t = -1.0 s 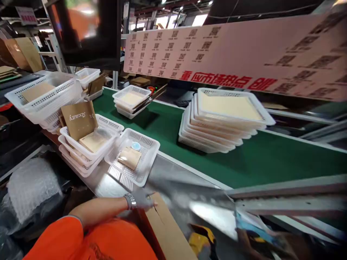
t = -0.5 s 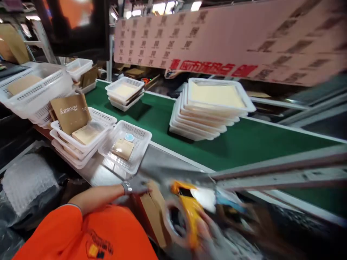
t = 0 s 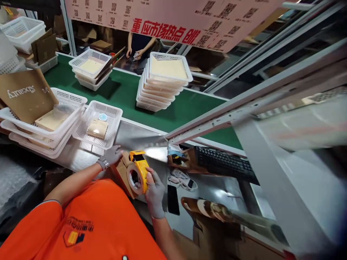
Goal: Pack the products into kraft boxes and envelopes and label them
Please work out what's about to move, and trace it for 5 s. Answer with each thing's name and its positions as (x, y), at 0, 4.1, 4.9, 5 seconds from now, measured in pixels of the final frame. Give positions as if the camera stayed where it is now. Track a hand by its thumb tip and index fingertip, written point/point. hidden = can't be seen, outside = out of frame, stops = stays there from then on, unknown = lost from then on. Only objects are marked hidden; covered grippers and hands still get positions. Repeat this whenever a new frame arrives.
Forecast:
kraft cardboard box: (126, 173) (104, 163) (102, 161) (102, 160)
flat beige product box: (98, 129) hidden (95, 162) (95, 160)
left hand: (122, 151)/(123, 150) (91, 150)/(93, 145) (91, 147)/(96, 144) (91, 147)/(96, 145)

